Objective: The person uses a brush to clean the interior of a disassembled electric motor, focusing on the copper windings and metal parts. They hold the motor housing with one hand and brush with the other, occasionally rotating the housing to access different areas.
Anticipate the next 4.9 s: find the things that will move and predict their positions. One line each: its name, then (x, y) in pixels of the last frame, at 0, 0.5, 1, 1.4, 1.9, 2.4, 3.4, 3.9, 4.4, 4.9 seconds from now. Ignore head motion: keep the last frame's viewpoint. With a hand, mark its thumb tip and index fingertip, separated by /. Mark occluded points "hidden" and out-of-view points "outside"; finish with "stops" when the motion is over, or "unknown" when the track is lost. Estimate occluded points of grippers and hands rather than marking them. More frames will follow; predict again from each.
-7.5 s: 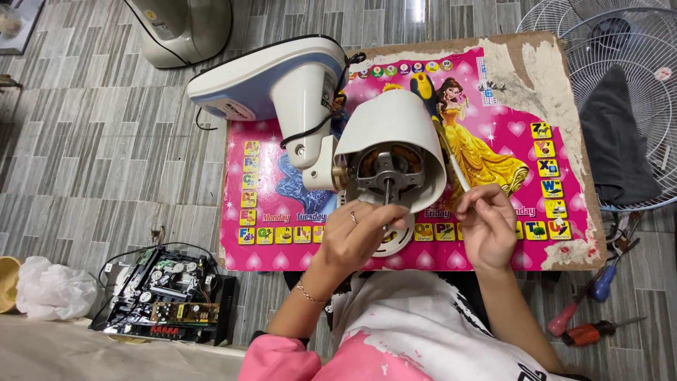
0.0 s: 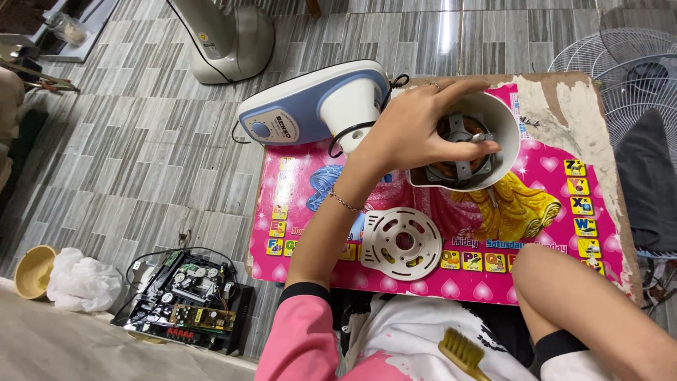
white toothbrush with yellow head: hidden hidden (605, 158) (586, 118) (585, 99) (557, 103) (547, 96) (553, 94) (498, 84) (508, 69)
left hand: (490, 153)/(491, 83) (495, 150)/(495, 81) (492, 154)/(488, 89) (492, 155)/(493, 89) (492, 153)/(492, 88) (493, 155)/(492, 89) (490, 170)/(497, 84) (489, 165)/(493, 82) stops

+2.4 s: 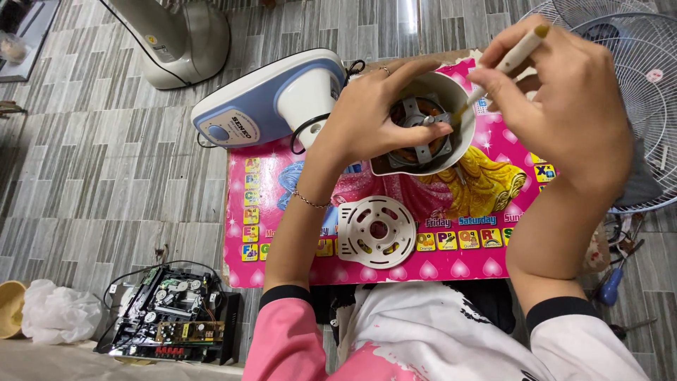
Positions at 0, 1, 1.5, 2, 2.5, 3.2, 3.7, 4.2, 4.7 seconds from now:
white and blue fan body with open motor housing: (311, 108) (309, 108) (303, 109) (303, 109) (300, 108) stops
white toothbrush with yellow head: (499, 72) (486, 67) (491, 64) (440, 59) (448, 43) (471, 50) (470, 43) (523, 77) (467, 52)
left hand: (445, 133)/(435, 65) (446, 149)/(440, 59) (444, 144)/(435, 57) (443, 143)/(427, 54) (444, 141)/(429, 55) (447, 139)/(432, 53) stops
right hand: (479, 70)/(492, 58) (463, 80)/(462, 33) (462, 55)/(472, 42) (426, 72)/(418, 57) (435, 53)/(433, 42) (460, 38)/(465, 33) (460, 34)/(461, 23) (566, 35)/(532, 17) (456, 77)/(444, 41)

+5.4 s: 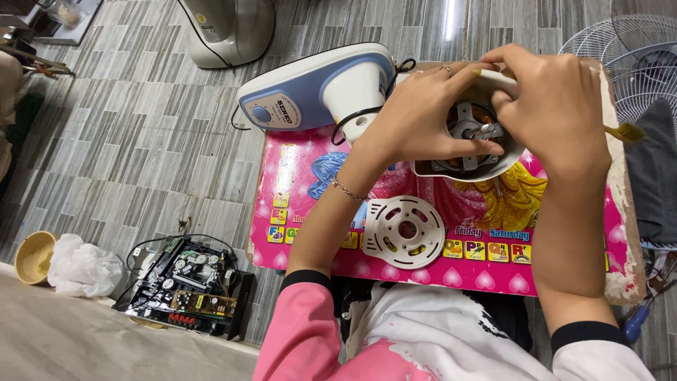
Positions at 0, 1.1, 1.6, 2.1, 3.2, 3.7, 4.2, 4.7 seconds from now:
white toothbrush with yellow head: (510, 85) (537, 106) (612, 121) (605, 130) (556, 73) (522, 102) (505, 119) (498, 113)
left hand: (497, 153)/(493, 69) (493, 155)/(494, 66) (491, 156)/(496, 67) (490, 155)/(492, 66) (492, 146)/(487, 61) (488, 140)/(478, 64) (473, 136)/(484, 57) (475, 133)/(483, 55)
right hand: (505, 93)/(492, 57) (542, 104)/(561, 103) (527, 121)/(536, 117) (522, 134)/(540, 121) (541, 76)/(550, 65) (495, 111)/(497, 99) (483, 130)/(487, 109) (481, 120)/(486, 111)

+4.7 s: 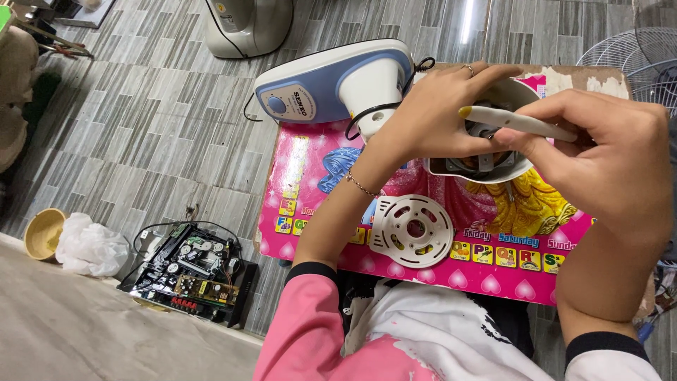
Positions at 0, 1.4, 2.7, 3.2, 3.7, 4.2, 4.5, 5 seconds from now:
white toothbrush with yellow head: (531, 125) (527, 131) (573, 93) (607, 90) (613, 87) (591, 90) (555, 93) (556, 94)
left hand: (503, 145)/(521, 66) (499, 140)/(516, 62) (516, 147)/(516, 66) (517, 149)/(521, 69) (516, 152)/(523, 73) stops
right hand: (513, 131)/(519, 122) (511, 138)/(513, 118) (540, 98)/(535, 84) (570, 85)/(566, 74) (573, 78)/(582, 54) (581, 60)/(623, 28) (530, 99)/(540, 82) (538, 99)/(550, 80)

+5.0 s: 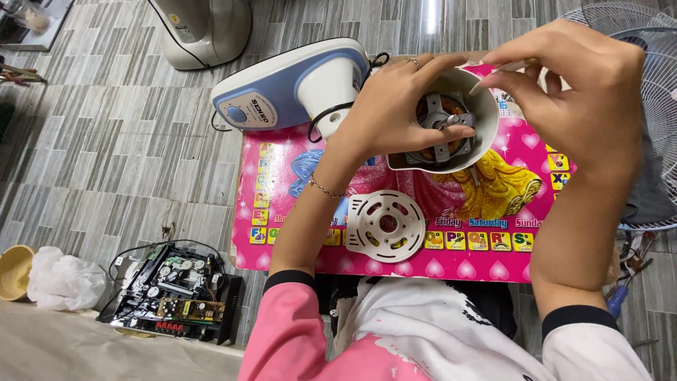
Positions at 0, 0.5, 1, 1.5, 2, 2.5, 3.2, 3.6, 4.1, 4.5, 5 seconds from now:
white toothbrush with yellow head: (501, 72) (534, 81) (479, 58) (483, 65) (473, 71) (466, 68) (459, 71) (475, 69) (509, 59) (446, 74) (526, 54)
left hand: (472, 136)/(466, 56) (472, 135)/(463, 56) (470, 137)/(462, 56) (471, 137)/(464, 58) (472, 138)/(459, 70) (461, 150)/(453, 72) (462, 145)/(447, 77) stops
right hand: (485, 78)/(493, 59) (523, 72)/(548, 59) (462, 69)/(462, 47) (483, 60)/(498, 47) (451, 75)/(467, 63) (442, 75)/(460, 59) (463, 63)/(478, 57) (477, 63)/(488, 51) (515, 46)/(541, 42) (448, 70)/(457, 61) (546, 26)/(581, 27)

